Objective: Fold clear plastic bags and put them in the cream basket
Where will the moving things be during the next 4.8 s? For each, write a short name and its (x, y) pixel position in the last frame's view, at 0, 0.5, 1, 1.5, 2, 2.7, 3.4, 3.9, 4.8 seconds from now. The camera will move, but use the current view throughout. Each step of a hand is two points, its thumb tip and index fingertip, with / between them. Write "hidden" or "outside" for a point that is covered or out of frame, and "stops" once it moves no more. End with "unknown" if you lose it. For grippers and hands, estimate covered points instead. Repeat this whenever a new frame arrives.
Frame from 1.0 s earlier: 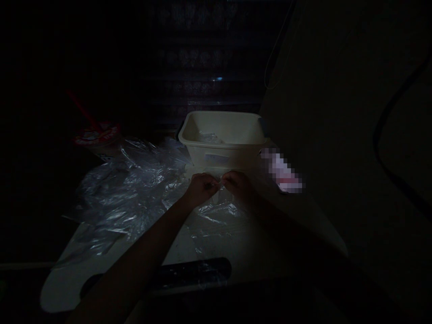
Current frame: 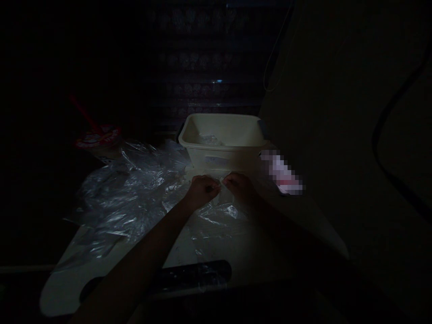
right hand: (224, 182)/(224, 187) (222, 183)/(222, 188) (219, 189)/(222, 193) (219, 191)/(225, 195) (220, 189)/(222, 194) (219, 189)/(224, 195) (221, 186)/(223, 193) (221, 185)/(220, 184) (224, 182)/(223, 186)

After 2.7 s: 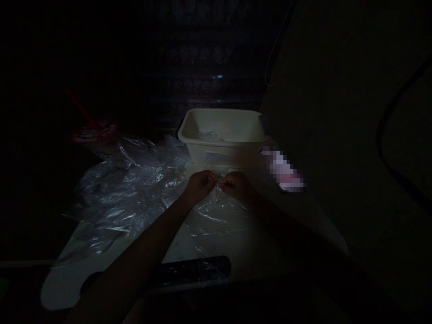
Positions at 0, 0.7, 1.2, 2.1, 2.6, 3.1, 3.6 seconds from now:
right hand: (219, 186)/(224, 191) (221, 183)/(222, 189) (221, 181)/(220, 181) (224, 179)/(223, 183) (220, 182)/(220, 186) (222, 181)/(220, 184) (226, 177)/(224, 182)

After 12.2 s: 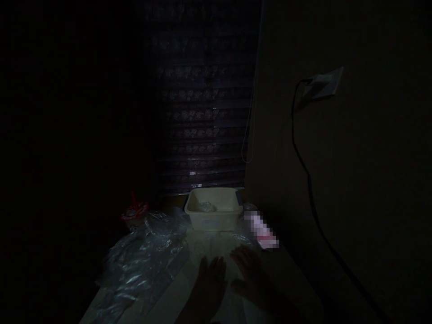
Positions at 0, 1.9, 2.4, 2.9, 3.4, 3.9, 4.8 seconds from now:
clear plastic bag: (225, 268) (218, 279) (219, 285) (222, 285) (221, 282) (220, 280) (217, 281)
right hand: (235, 287)/(231, 259) (196, 260)/(187, 252) (206, 255)/(206, 254) (217, 254)/(213, 258) (219, 266)/(212, 269) (221, 271)/(211, 272) (217, 264)/(214, 268)

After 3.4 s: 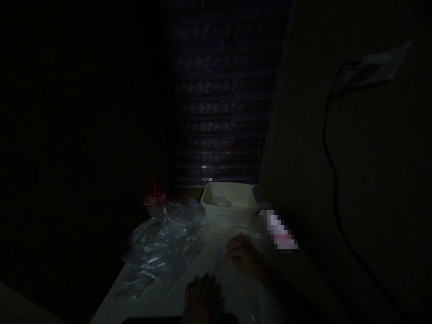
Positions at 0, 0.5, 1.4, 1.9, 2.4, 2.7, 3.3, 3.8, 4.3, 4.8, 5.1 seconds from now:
left hand: (219, 296)/(220, 286) (215, 280)/(218, 260) (210, 260)/(217, 248) (209, 277)/(213, 265) (211, 277)/(219, 266) (208, 279)/(217, 266) (208, 283)/(218, 268) (209, 280)/(216, 263) (208, 286)/(219, 267) (209, 288)/(216, 266) (210, 290)/(216, 266)
right hand: (232, 259)/(225, 260) (234, 263)/(224, 263) (231, 257)/(228, 260) (231, 268)/(222, 267) (234, 275)/(222, 272) (231, 278)/(221, 262) (233, 276)/(226, 253) (236, 265)/(229, 249) (239, 263)/(231, 247) (225, 299)/(219, 269) (232, 288)/(226, 262)

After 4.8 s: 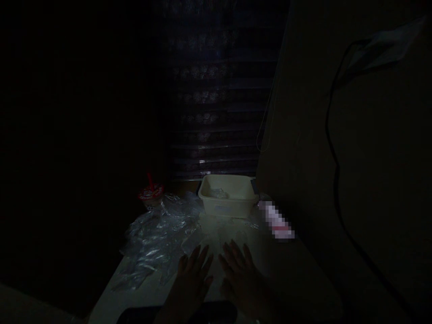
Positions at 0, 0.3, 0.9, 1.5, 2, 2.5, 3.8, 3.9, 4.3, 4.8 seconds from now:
left hand: (208, 277)/(215, 257) (209, 279)/(214, 257) (202, 281)/(209, 258) (211, 320)/(222, 307) (207, 298)/(217, 276) (207, 301)/(221, 286) (207, 268)/(212, 263) (207, 266)/(212, 260) (208, 263)/(210, 260) (205, 264)/(206, 256)
right hand: (224, 287)/(217, 259) (231, 277)/(224, 253) (248, 277)/(236, 257) (259, 314)/(249, 286) (257, 301)/(244, 291) (255, 297)/(244, 287) (249, 268)/(242, 266) (250, 270)/(241, 261) (250, 271)/(242, 256) (248, 265)/(246, 252)

